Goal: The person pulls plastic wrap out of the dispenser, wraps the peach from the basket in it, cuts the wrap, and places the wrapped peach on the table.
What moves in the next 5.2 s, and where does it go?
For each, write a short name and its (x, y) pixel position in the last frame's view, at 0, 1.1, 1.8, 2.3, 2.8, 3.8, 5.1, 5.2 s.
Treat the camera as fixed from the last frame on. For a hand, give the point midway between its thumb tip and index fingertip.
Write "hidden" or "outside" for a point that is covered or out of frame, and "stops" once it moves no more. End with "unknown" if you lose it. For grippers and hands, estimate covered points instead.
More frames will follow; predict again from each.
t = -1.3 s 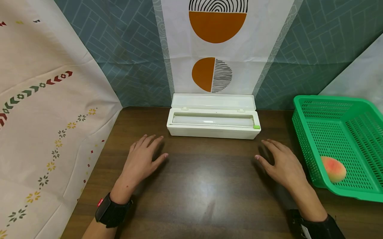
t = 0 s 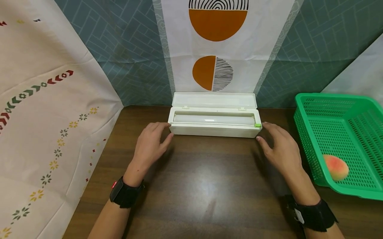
left hand: (169, 130) (179, 120) (180, 122) (179, 121) (178, 121) stops
right hand: (260, 131) (248, 122) (248, 123) (248, 122) stops

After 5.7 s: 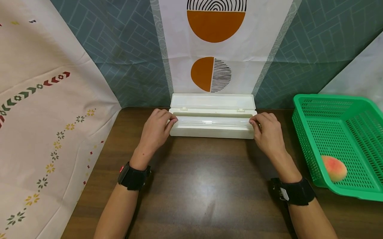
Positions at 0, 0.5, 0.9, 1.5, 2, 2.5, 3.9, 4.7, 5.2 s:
right hand: (250, 121) (250, 121) (251, 121) (252, 120) (252, 119) (253, 119) (256, 118) stops

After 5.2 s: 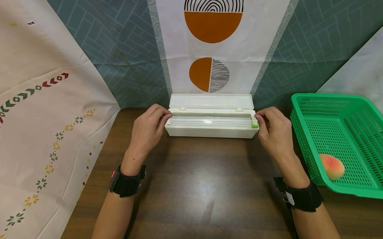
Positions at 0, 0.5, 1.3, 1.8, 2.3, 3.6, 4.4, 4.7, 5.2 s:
right hand: (256, 115) (256, 115) (258, 115) (258, 115) (259, 114) (263, 113) stops

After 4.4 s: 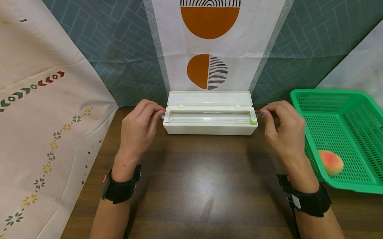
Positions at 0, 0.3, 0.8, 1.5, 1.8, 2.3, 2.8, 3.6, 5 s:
right hand: (263, 110) (263, 110) (264, 110) (266, 109) (267, 109) (268, 109) (270, 109) (272, 108) (275, 109)

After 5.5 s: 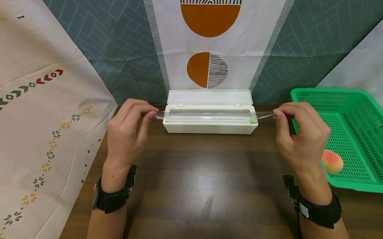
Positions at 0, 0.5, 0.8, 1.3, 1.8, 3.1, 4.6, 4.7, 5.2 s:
clear plastic wrap: (214, 116) (214, 116) (214, 116) (214, 122) (214, 123) (213, 140) (212, 151) stops
left hand: (153, 110) (152, 111) (151, 111) (153, 114) (152, 116) (170, 136) (174, 170) stops
right hand: (277, 109) (279, 109) (279, 110) (278, 121) (277, 122) (259, 142) (247, 169) stops

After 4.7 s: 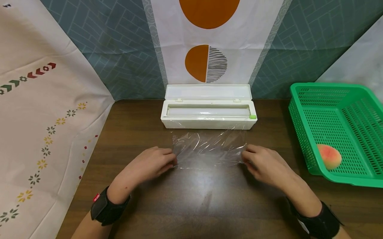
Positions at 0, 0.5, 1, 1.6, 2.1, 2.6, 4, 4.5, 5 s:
peach: (329, 157) (329, 157) (329, 157) (329, 157) (329, 157) (329, 157) (326, 152) (334, 141) (338, 130)
right hand: (245, 165) (245, 167) (243, 172) (244, 173) (273, 149) (342, 129) (326, 151) (331, 139) (339, 127)

